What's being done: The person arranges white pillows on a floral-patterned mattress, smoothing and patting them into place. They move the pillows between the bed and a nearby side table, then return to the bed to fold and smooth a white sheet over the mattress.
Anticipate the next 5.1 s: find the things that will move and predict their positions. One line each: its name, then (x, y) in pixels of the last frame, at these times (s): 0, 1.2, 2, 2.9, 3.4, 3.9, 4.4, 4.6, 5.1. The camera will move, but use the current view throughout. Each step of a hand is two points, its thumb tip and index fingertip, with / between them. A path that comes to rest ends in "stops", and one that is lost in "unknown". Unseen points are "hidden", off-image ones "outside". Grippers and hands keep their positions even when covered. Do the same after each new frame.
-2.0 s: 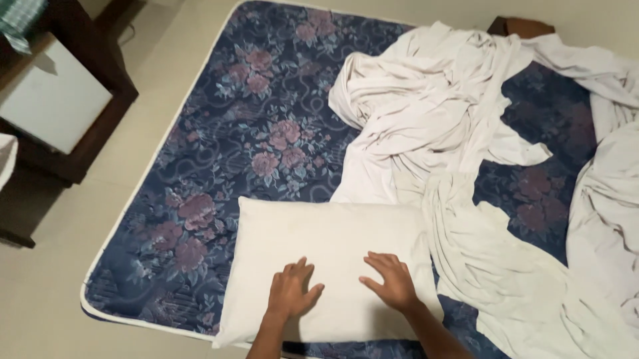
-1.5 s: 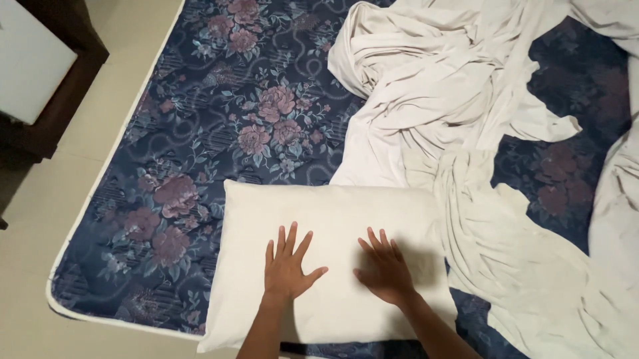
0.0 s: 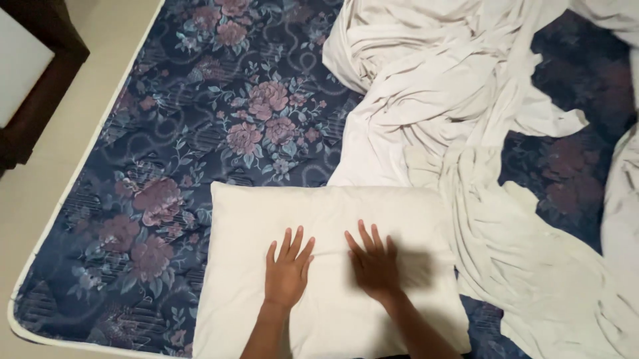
white pillow: (332, 273) (332, 273) (332, 273) (332, 273) (332, 273) (332, 273) (325, 291) (321, 307) outside
left hand: (310, 259)/(313, 239) (317, 288)/(301, 242) (309, 282)/(310, 264) (316, 282)/(300, 247) (314, 286)/(299, 252) (311, 277)/(303, 247) (310, 275)/(304, 253) (307, 291)/(304, 265) outside
right hand: (352, 254)/(348, 233) (342, 281)/(344, 251) (333, 288)/(339, 245) (335, 280)/(338, 246) (328, 289)/(338, 244) (331, 276)/(334, 241) (338, 268)/(336, 250) (341, 279)/(338, 260) outside/(341, 350)

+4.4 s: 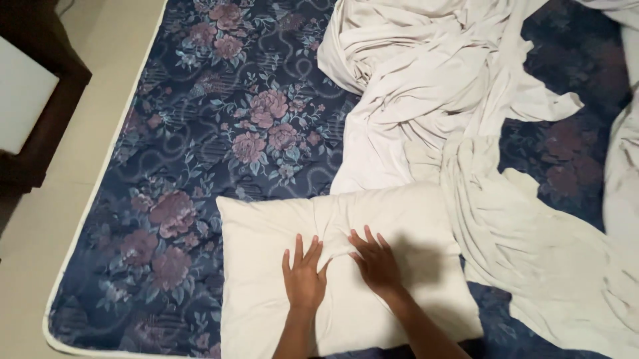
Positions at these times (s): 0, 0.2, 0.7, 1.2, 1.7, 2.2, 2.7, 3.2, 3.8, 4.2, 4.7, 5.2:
white pillow: (343, 274) (340, 280) (341, 347) outside outside outside outside outside outside outside outside outside
left hand: (328, 262)/(320, 242) (327, 276)/(322, 253) outside/(320, 346) outside outside outside outside outside outside outside outside outside
right hand: (353, 254)/(350, 237) (357, 264)/(353, 247) (368, 346)/(364, 325) outside outside outside outside outside outside outside outside outside

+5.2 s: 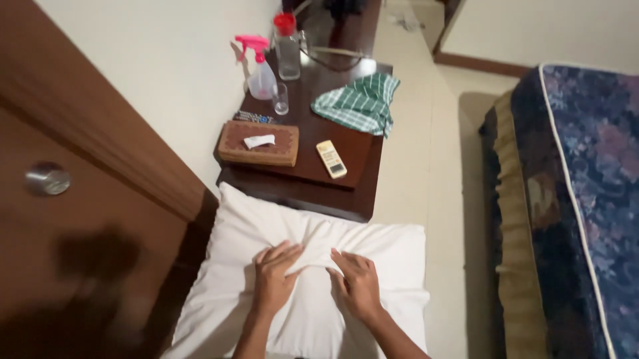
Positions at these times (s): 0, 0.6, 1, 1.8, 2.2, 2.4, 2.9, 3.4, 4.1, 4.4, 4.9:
white pillow: (310, 284) (308, 260) stops
left hand: (301, 268)/(301, 249) (303, 266)/(293, 239) (311, 264)/(300, 236) (312, 255)/(302, 232) (316, 249)/(306, 227) (317, 250)/(307, 227) (317, 251)/(308, 230) (317, 254)/(308, 233) (316, 254)/(307, 231) (306, 243)/(302, 227) (300, 232)/(297, 215)
right hand: (331, 272)/(333, 252) (317, 262)/(328, 242) (324, 264)/(339, 244) (323, 256)/(338, 238) (326, 250)/(340, 231) (327, 250)/(342, 232) (327, 250)/(343, 233) (328, 253)/(343, 236) (326, 245)/(342, 229) (322, 246)/(337, 230) (324, 249)/(338, 232)

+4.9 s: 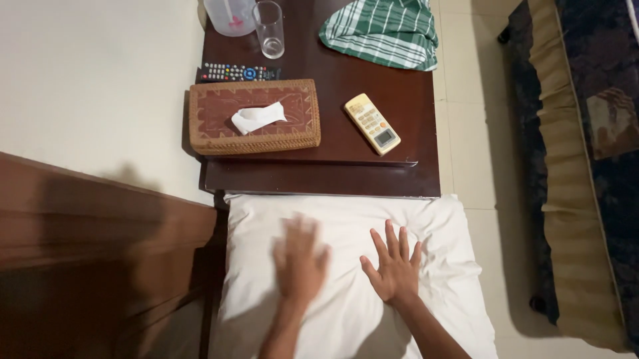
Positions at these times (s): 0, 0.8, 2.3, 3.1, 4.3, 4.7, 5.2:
left hand: (328, 249)/(314, 223) (354, 288)/(347, 255) (308, 279)/(308, 262) (360, 309)/(361, 282) outside/(392, 337) outside outside
right hand: (363, 260)/(375, 230) (361, 279)/(368, 245) (382, 277)/(392, 247) (376, 296)/(381, 262) outside outside outside

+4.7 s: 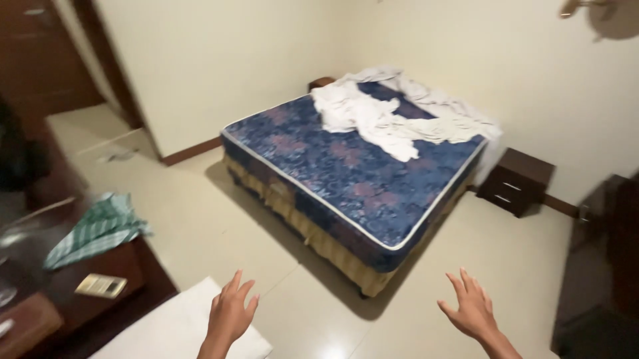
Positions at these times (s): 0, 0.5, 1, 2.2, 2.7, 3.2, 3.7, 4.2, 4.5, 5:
left hand: (256, 297)/(252, 282) (303, 293)/(302, 278) (306, 252)/(306, 239) (366, 173)/(364, 164) (356, 174)/(351, 167) (347, 161)/(343, 152) (363, 152)/(359, 145) (397, 142)/(391, 136) (408, 135)/(402, 130) (411, 125)/(406, 121)
right hand: (440, 302)/(450, 273) (499, 335)/(513, 307) (480, 281)/(493, 258) (496, 216)/(511, 203) (480, 200)/(489, 188) (466, 172)/(474, 160) (477, 163)/(484, 152) (499, 151)/(504, 141) (502, 145)/(506, 135) (488, 127)/(489, 118)

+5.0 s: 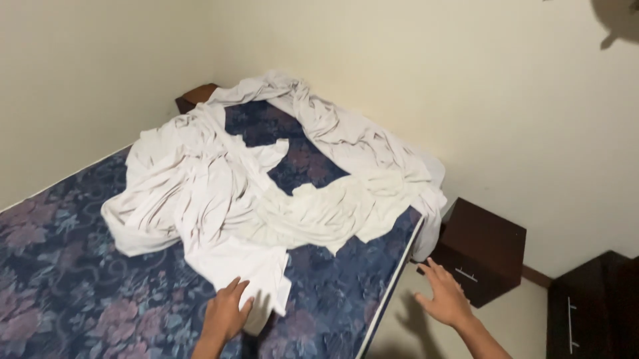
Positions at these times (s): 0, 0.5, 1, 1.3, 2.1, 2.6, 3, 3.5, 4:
cream-white sheet: (337, 211) (337, 211) (337, 211) (337, 211) (339, 215) (355, 200) (365, 198) (360, 200) (350, 208)
left hand: (251, 300)/(247, 280) (260, 266)/(255, 252) (271, 257)/(261, 247) (284, 255)/(273, 250) (291, 258)/(278, 253) (301, 251)/(289, 239) (327, 235)/(310, 207) (307, 243)/(298, 228) (277, 267)/(264, 252)
right hand: (417, 296)/(422, 264) (378, 243)/(380, 219) (333, 222)/(326, 204) (310, 229)/(300, 212) (311, 225)/(296, 216) (330, 214)/(315, 200) (333, 222)/(317, 206) (332, 244)/(319, 210) (327, 231)/(313, 219)

